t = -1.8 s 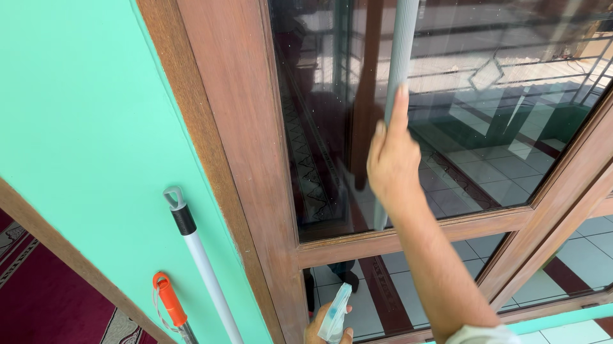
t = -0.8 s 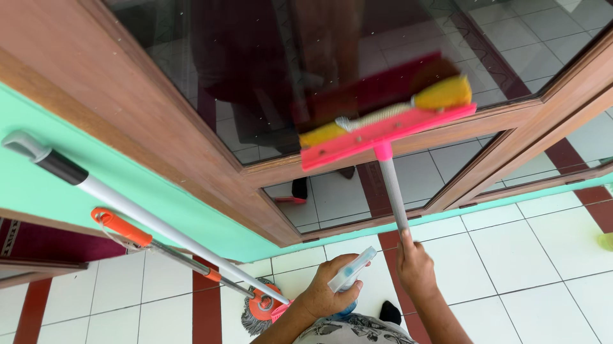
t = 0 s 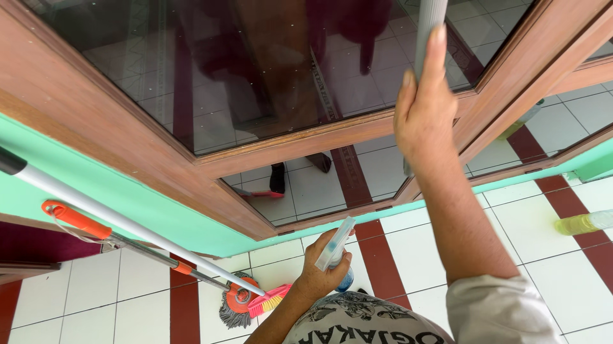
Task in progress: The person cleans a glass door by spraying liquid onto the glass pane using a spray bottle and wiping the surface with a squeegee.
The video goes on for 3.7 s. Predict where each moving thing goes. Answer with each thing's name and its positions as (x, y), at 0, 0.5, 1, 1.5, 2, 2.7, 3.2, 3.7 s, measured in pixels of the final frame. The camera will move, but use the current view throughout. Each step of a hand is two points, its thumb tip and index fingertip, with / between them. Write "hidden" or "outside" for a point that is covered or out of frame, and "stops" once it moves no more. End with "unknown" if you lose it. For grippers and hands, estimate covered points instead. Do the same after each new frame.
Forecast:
pink squeegee with grey handle: (432, 14) (408, 139) (496, 18) outside outside outside (237, 105) (373, 73)
spray bottle of blue glass cleaner: (337, 258) (358, 260) (356, 249) (359, 240) (361, 231) (336, 236) (357, 238) (357, 248)
left hand: (349, 256)/(349, 228) (369, 260)/(369, 233) (366, 252)/(367, 224) (370, 241)/(373, 212) (370, 239)/(374, 212) (344, 235)/(342, 210) (369, 242)/(366, 215) (368, 253)/(369, 225)
right hand: (413, 75)/(447, 37) (412, 227)/(422, 209) (453, 114)/(489, 85) (430, 147)/(462, 120) (454, 70)/(502, 24) outside (365, 156)/(340, 146) (414, 174)/(417, 152)

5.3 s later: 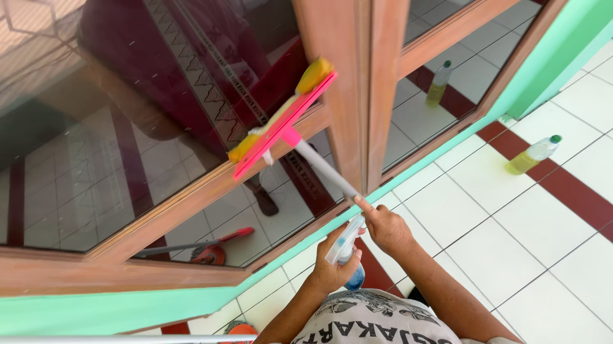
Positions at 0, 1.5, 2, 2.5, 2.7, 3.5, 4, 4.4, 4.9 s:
pink squeegee with grey handle: (298, 143) outside outside outside outside outside outside outside outside
spray bottle of blue glass cleaner: (347, 253) hidden outside outside outside (485, 52) (450, 134) (448, 142) (436, 151)
right hand: (364, 217)/(357, 195) (501, 154)/(538, 127) (530, 96)/(566, 66) (574, 20)/outside (574, 12)/outside (476, 79)/(485, 56) outside (468, 4)/outside outside

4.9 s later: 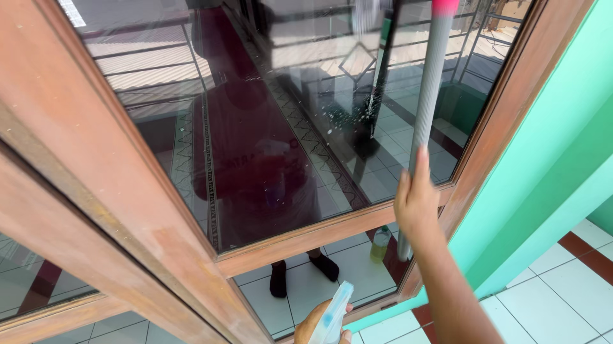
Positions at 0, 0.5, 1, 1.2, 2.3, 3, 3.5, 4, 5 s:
pink squeegee with grey handle: (435, 57) (464, 30) (425, 88) (435, 51) (450, 39) (425, 96) (390, 133) (407, 62) (336, 78)
spray bottle of blue glass cleaner: (332, 318) (333, 315) (331, 307) (335, 308) (335, 319) (353, 330) (361, 268) (386, 201) (286, 151)
left hand: (345, 328)/(338, 295) (346, 325)/(341, 292) (344, 317)/(337, 285) (345, 318)/(339, 286) (348, 331)/(341, 297) (365, 328)/(360, 293) (370, 256)/(342, 215) (407, 189)/(385, 139) (313, 148)/(308, 125)
right hand: (404, 172)/(424, 145) (451, 62)/(484, 18) (398, 201)/(418, 176) (404, 179)/(424, 151) (413, 126)/(448, 85) (394, 201)/(417, 175) (393, 242)/(406, 215) (402, 180)/(424, 135) (333, 186)/(347, 148)

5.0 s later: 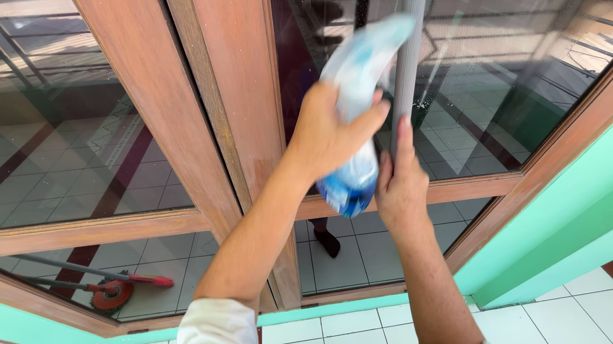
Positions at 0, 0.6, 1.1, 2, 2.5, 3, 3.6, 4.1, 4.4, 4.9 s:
pink squeegee with grey handle: (409, 57) (437, 33) (460, 70) (512, 81) (483, 91) (487, 59) (425, 43) (360, 99) (344, 199) (370, 128)
spray bottle of blue glass cleaner: (356, 115) (333, 290) (331, 294) (359, 301) (343, 315) (336, 326) (344, 336) (352, 341) outside outside
left hand: (383, 113)/(380, 93) (345, 298)/(350, 261) (340, 307)/(347, 275) (370, 308)/(374, 275) (355, 321)/(356, 284) (348, 339)/(348, 301) outside/(352, 303) outside/(362, 309) outside/(371, 319) outside/(369, 314)
right hand: (386, 162)/(408, 126) (407, 138)/(438, 100) (417, 208)/(441, 184) (460, 197)/(490, 174) (431, 243)/(456, 223) (443, 133)/(480, 100) (398, 102)/(434, 59) (363, 246)/(375, 225) (360, 319)/(367, 294) (358, 211)/(373, 188)

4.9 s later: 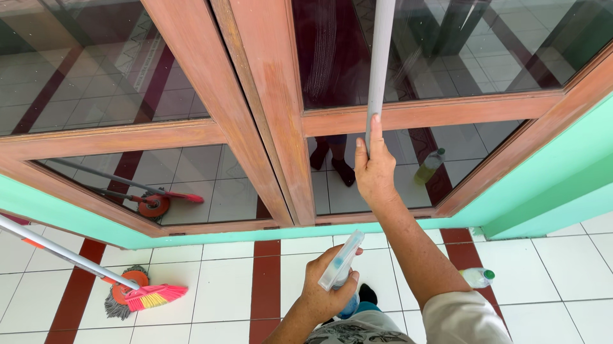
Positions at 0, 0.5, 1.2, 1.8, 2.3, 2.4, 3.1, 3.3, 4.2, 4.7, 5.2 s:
pink squeegee with grey handle: (381, 48) (361, 127) (388, 49) (361, 89) (439, 2) (436, 14) (454, 34) (488, 3) (437, 85) (491, 52) (460, 96)
spray bottle of blue glass cleaner: (342, 273) (339, 273) (347, 272) (355, 268) (353, 265) (354, 265) (366, 264) (361, 262) (363, 256) (358, 250) (366, 250)
left hand: (355, 275)/(358, 247) (351, 277)/(351, 246) (360, 272)/(360, 245) (368, 269)/(369, 240) (367, 266)/(367, 238) (367, 265)/(367, 237) (379, 264)/(377, 233) (374, 264)/(372, 233) (377, 258)/(377, 230) (372, 252)/(372, 225) (380, 251)/(383, 227)
right hand: (360, 147)/(378, 121) (357, 243)/(367, 222) (362, 138)/(382, 116) (366, 217)/(375, 198) (416, 49)/(452, 6) (407, 87)/(436, 55) (419, 127)/(448, 99) (463, 41)/(508, 1) (421, 180)/(442, 156) (448, 161)/(478, 137) (431, 189)/(455, 168)

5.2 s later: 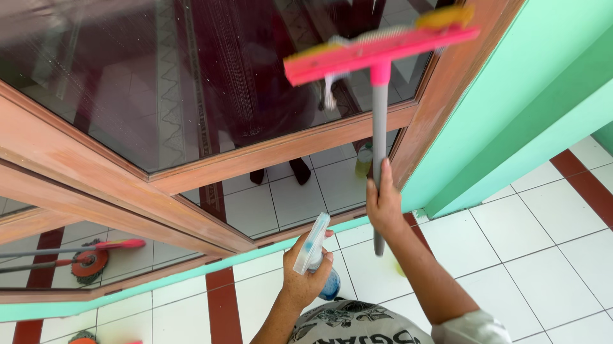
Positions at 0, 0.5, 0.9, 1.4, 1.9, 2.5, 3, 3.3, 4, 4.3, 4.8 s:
pink squeegee with grey handle: (380, 91) (359, 137) (293, 154) (360, 142) (371, 144) (421, 120) (349, 95) (367, 75) (352, 36) (318, 115) outside
spray bottle of blue glass cleaner: (316, 258) (317, 254) (315, 251) (310, 252) (319, 253) (320, 257) (333, 253) (334, 253) (338, 258) (328, 264) (301, 238)
left hand: (330, 256)/(329, 232) (330, 253)/(328, 226) (328, 253)/(328, 225) (324, 252)/(324, 223) (331, 255)/(333, 225) (335, 258)/(337, 230) (345, 257)/(348, 228) (345, 257)/(348, 228) (349, 262)/(352, 231) (340, 267)/(342, 238) (316, 233)/(313, 194)
right hand: (371, 183)/(388, 159) (364, 214)/(376, 191) (324, 220)/(327, 210) (365, 214)/(376, 193) (363, 220)/(376, 200) (400, 199)/(416, 180) (350, 182)/(362, 161) (355, 148)/(372, 125) (339, 123)/(361, 91) (322, 196)/(335, 175) (330, 69)/(357, 18)

